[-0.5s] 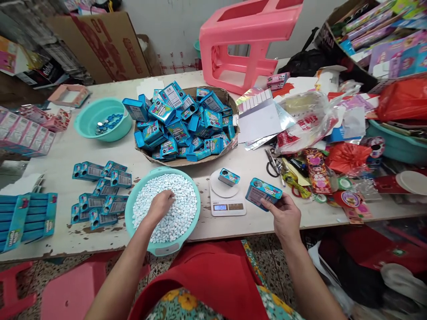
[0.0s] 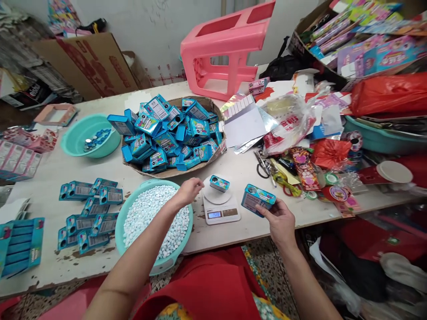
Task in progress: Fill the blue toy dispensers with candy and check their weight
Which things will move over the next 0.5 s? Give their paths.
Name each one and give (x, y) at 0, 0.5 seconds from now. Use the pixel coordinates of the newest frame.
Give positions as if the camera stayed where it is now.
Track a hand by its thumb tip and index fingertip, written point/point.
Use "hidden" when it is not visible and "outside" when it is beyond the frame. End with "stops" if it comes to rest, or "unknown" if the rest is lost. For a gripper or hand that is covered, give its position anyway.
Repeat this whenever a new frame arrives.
blue toy candy dispenser: (258, 200) (271, 201)
left hand: (201, 187)/(203, 189) (214, 176)/(218, 175)
right hand: (258, 206)/(265, 198) (271, 206)/(278, 199)

